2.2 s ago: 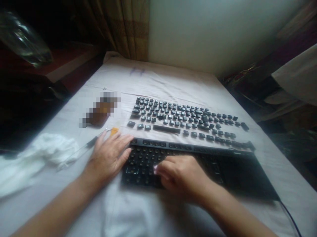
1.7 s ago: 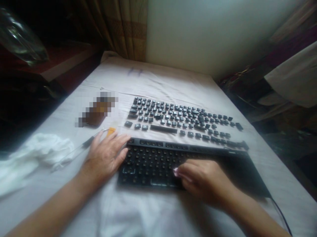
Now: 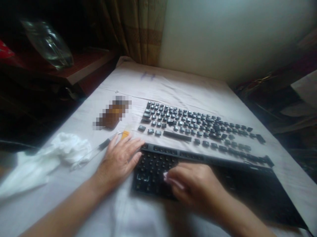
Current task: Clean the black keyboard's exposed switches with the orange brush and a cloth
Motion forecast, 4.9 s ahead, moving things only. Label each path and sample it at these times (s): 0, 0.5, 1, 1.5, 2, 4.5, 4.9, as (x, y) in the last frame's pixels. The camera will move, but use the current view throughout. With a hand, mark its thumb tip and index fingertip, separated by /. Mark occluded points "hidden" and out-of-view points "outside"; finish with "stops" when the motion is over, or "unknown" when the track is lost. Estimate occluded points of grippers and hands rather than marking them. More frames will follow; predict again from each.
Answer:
small pink cloth: (167, 177) (149, 167) (167, 174) (144, 185) (158, 189) (271, 170) (222, 171)
left hand: (139, 153)/(144, 142) (139, 154)/(144, 143) (140, 154)/(144, 142) (141, 154)/(144, 142) (141, 155)/(145, 143) (135, 146)/(149, 132) (160, 184)/(174, 149)
right hand: (173, 177)/(169, 184) (155, 169)/(152, 171) (174, 174)/(168, 179) (150, 188)/(149, 194) (166, 191)/(162, 197) (277, 173)/(262, 170) (226, 174)/(221, 174)

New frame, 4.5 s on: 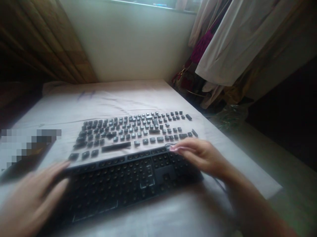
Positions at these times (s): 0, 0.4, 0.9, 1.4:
small pink cloth: (176, 149) (157, 164) (165, 161) (163, 163)
left hand: (64, 185)/(68, 164) (109, 210)/(110, 166) (110, 206)/(112, 165) (113, 208)/(113, 164)
right hand: (178, 150)/(173, 151) (161, 165)/(158, 167) (167, 161)/(163, 164) (167, 162)/(163, 166)

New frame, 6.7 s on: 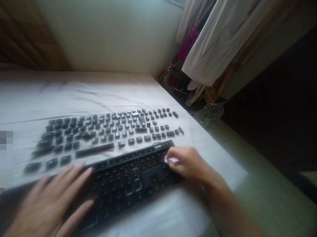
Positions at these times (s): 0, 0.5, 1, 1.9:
small pink cloth: (171, 160) (167, 160) (168, 159) (173, 142)
right hand: (172, 160)/(168, 163) (168, 159)/(164, 160) (171, 158)/(164, 156) (171, 144)/(168, 143)

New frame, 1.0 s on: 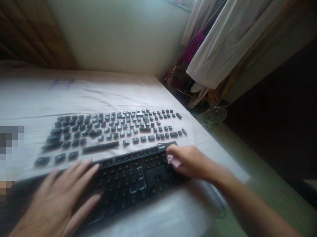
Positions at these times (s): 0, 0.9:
small pink cloth: (171, 159) (177, 143)
right hand: (174, 159)/(167, 156) (176, 145)/(172, 144)

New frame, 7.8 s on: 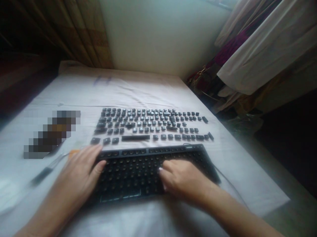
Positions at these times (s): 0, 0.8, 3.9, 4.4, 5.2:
small pink cloth: (161, 170) (163, 168) (186, 149) (186, 151) (208, 148)
brown smartphone: (54, 134) (54, 134) (38, 121) (42, 126) (47, 133)
left hand: (103, 165)/(100, 147) (104, 165)/(101, 146) (35, 114)/(44, 120) unknown
right hand: (164, 175)/(166, 182) (165, 166)/(161, 169) (188, 153)/(184, 150) (186, 154)/(184, 153) (206, 148)/(204, 146)

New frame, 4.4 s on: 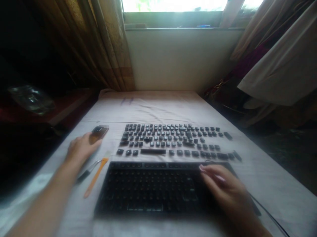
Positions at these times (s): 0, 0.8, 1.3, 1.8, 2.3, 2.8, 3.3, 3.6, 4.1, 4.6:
small pink cloth: (204, 169) (234, 168) (232, 163) (166, 177) (166, 178) (164, 179) (153, 176) (153, 179) (155, 175) (138, 191)
black keyboard without keycaps: (168, 188) (168, 189) (169, 193) (162, 189) stops
right hand: (205, 172)/(203, 171) (230, 168)/(228, 166) (230, 168)/(227, 165) (170, 177)/(166, 180) (174, 181)/(170, 186) (172, 181)/(168, 186) (160, 177)/(157, 182) (159, 179)/(158, 185) (155, 177)/(154, 181) (141, 193)/(140, 197)

